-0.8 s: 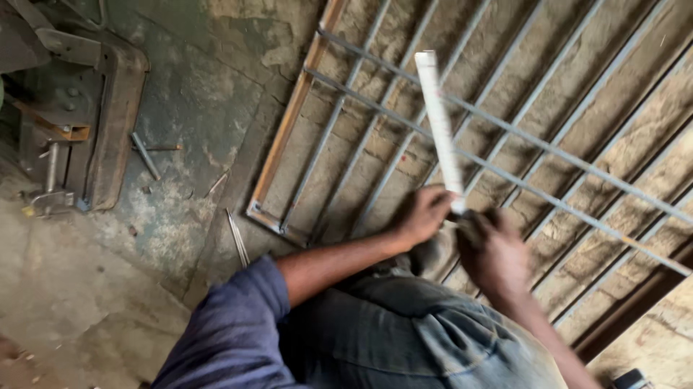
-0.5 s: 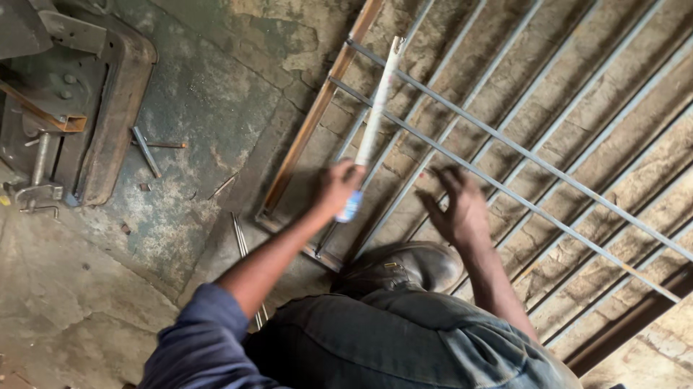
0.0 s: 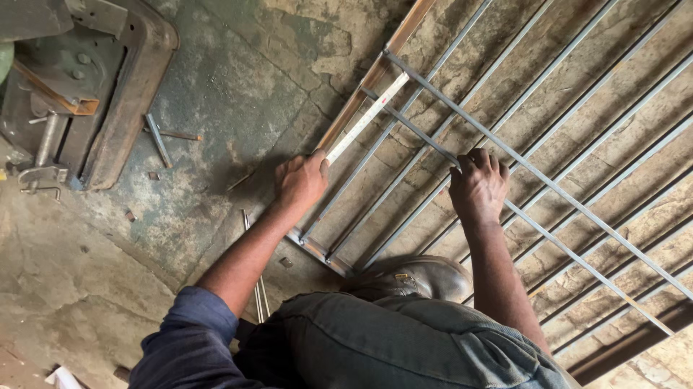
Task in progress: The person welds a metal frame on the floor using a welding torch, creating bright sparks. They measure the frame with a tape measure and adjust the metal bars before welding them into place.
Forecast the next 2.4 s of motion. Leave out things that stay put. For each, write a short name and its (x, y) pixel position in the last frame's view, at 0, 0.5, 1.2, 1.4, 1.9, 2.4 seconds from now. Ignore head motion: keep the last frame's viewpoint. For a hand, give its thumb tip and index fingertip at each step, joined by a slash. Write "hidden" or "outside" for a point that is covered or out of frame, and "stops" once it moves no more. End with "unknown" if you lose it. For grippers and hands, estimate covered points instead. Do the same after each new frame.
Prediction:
tape measure: (330, 157) (334, 154) (336, 153) (338, 152) (348, 193) (348, 193)
grey metal crossbar with rust spot: (509, 204) (509, 199) (510, 197) (510, 196) (531, 202) (531, 202)
left hand: (326, 162)/(321, 156) (330, 161)/(324, 157) (332, 159)/(327, 153) (334, 158)/(328, 157) (365, 172)/(337, 135) (489, 184)/(486, 171)
right hand: (451, 171)/(460, 156) (455, 159)/(460, 154) (453, 156)/(459, 153) (456, 157)/(461, 153) (475, 197)/(496, 161) outside

